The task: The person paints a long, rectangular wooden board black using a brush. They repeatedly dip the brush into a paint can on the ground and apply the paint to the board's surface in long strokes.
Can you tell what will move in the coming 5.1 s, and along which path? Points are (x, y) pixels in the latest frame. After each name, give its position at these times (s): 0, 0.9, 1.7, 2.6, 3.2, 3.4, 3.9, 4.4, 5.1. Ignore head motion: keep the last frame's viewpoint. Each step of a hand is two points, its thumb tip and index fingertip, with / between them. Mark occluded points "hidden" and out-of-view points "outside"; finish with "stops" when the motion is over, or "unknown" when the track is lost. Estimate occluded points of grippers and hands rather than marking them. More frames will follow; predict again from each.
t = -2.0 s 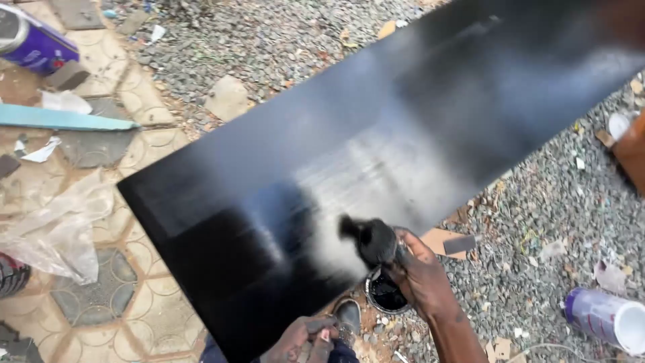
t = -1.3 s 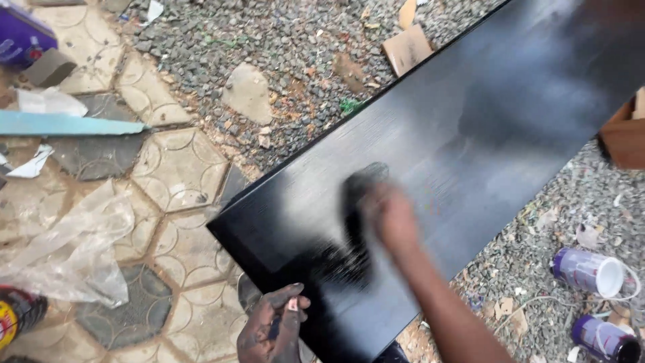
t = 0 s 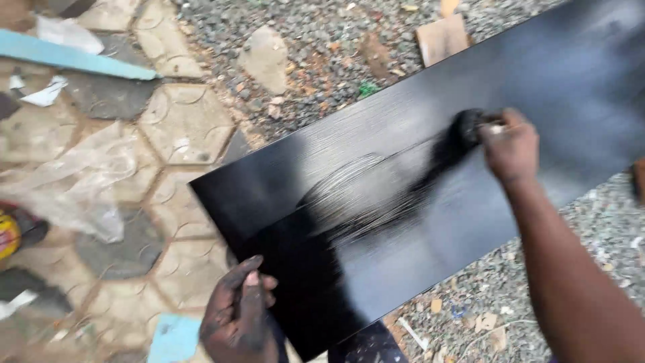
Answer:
black paint-soaked brush: (474, 126) (463, 116) (371, 154) (147, 259) (389, 309) (452, 331) (419, 274) (407, 259) (412, 269)
left hand: (250, 272)/(255, 259) (270, 245)/(278, 230) (282, 234)/(291, 220) (93, 326)/(120, 300) (334, 348)/(340, 331) outside/(400, 351) (402, 327)/(399, 334) (418, 326)/(406, 299) (417, 322)/(407, 304)
right hand: (483, 127)/(486, 121) (473, 121)/(471, 110) (382, 158)/(377, 153) (149, 267)/(150, 254) (387, 324)/(395, 314) (452, 344)/(469, 333) (423, 276)/(421, 269) (410, 264)/(406, 266) (421, 266)/(412, 266)

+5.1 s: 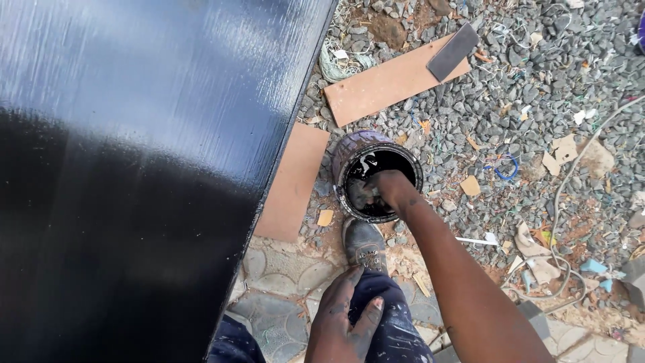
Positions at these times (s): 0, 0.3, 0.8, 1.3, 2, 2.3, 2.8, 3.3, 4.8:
black paint-soaked brush: (363, 193) (367, 205) (365, 219) (367, 193) (367, 198) (363, 196) (359, 198) (427, 225) outside
left hand: (376, 297)/(358, 266) (380, 294)/(364, 264) (378, 294)/(365, 266) (386, 293)/(370, 267) (388, 291)/(377, 263) (387, 291)/(380, 265) (378, 285)/(359, 269) (367, 362)/(378, 347) outside
right hand: (372, 179)/(362, 188) (375, 189)/(377, 197) (371, 204)/(366, 215) (369, 195)/(370, 184) (382, 207)/(375, 188) (367, 198)/(362, 193) (362, 196)/(364, 191) (449, 208)/(421, 201) outside

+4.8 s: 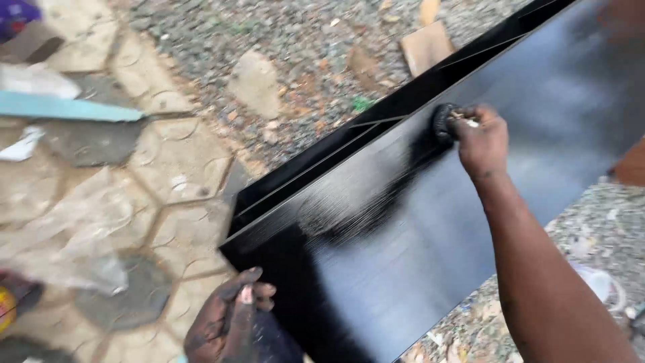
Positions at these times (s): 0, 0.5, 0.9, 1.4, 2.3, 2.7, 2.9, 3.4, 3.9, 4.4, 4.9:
black paint-soaked brush: (450, 122) (248, 240) (483, 89) (329, 213) (353, 144) (179, 271) (185, 348) outside (465, 358) (455, 317) (469, 283)
open purple can of black paint: (424, 273) (424, 273) (424, 273) (424, 273) (424, 273) (424, 273) (424, 273) (424, 273) (424, 273) (424, 273) (443, 275)
left hand: (243, 290)/(254, 272) (217, 308)/(227, 287) (334, 278)/(341, 257) (257, 297)/(267, 280) (214, 278)/(225, 262) outside/(137, 344) outside outside outside (411, 315)/(408, 305) (454, 273)/(433, 268)
right hand: (454, 123)/(456, 119) (224, 276)/(242, 257) (484, 89)/(489, 83) (324, 221)/(330, 221) (352, 141)/(349, 151) (177, 272)/(181, 277) outside/(207, 326) outside unknown

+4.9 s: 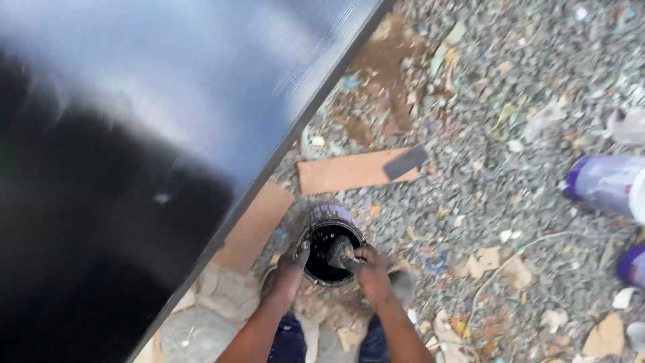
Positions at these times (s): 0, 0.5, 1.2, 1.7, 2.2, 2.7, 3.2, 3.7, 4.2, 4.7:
black paint-soaked brush: (343, 254) (500, 125) (479, 103) (465, 105) (462, 110) (462, 118) (468, 121) (482, 123) (465, 120) (474, 114)
open purple can of black paint: (332, 247) (459, 135) (464, 116) stops
left hand: (308, 248)/(300, 244) (468, 121)/(453, 137) (499, 148)/(476, 147) (498, 142)/(477, 142) (492, 143)/(478, 140) (493, 146)/(481, 145) (489, 146)/(481, 145) (491, 138)/(482, 138) (477, 129)/(473, 135) (466, 137)/(471, 136)
right hand: (348, 262)/(354, 260) (511, 131)/(506, 135) (487, 100)/(480, 93) (464, 104)/(462, 112) (474, 103)/(471, 107) (474, 105)/(467, 112) (468, 107)/(474, 117) (484, 102)/(474, 106) (475, 105)/(467, 116) (479, 103)/(483, 111)

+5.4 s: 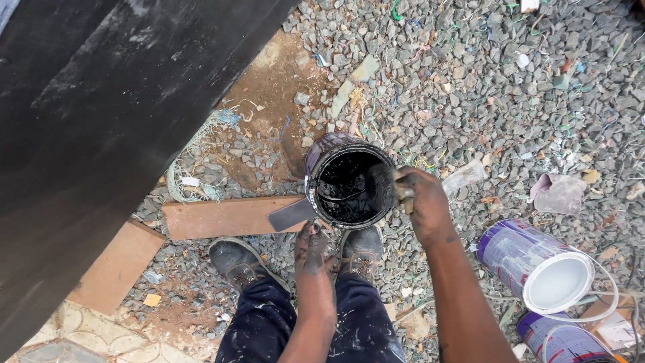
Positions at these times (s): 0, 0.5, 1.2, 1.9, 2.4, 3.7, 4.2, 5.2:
black paint-soaked brush: (386, 186) (431, 171) (404, 240) outside outside outside outside outside
open purple can of black paint: (350, 182) (380, 174) (397, 156) stops
left hand: (314, 232)/(309, 224) (363, 212)/(344, 197) (320, 340)/(319, 310) outside outside outside unknown
right hand: (402, 177)/(392, 182) (457, 165)/(444, 166) (436, 234)/(415, 214) outside/(113, 355) outside outside outside outside

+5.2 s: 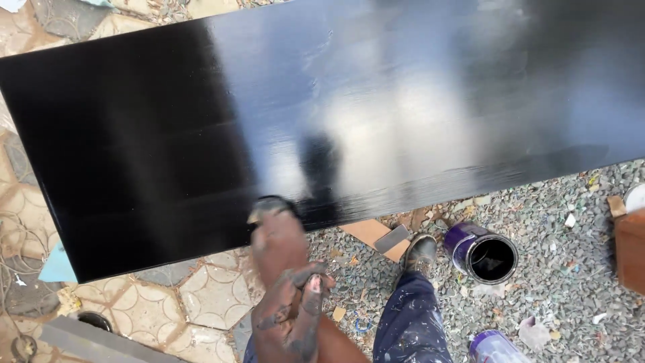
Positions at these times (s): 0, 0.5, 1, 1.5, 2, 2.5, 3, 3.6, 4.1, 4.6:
black paint-soaked brush: (270, 212) (545, 156) (546, 154) (257, 208) (449, 154) outside (538, 272) (487, 254) (481, 250) (484, 258)
left hand: (318, 280)/(332, 277) (502, 219)/(504, 220) (510, 234)/(511, 254) (344, 269)/(357, 267) (434, 246)/(442, 260) (597, 261)/(590, 263) (545, 296)/(537, 287) (513, 294)/(498, 278) (496, 294)/(483, 282) (511, 292)/(495, 284)
right hand: (267, 229)/(264, 223) (555, 164)/(555, 156) (548, 152)/(554, 155) (253, 212)/(258, 206) (449, 163)/(451, 153) outside (540, 278)/(542, 272) (489, 257)/(488, 253) (484, 251)/(479, 251) (492, 259)/(490, 259)

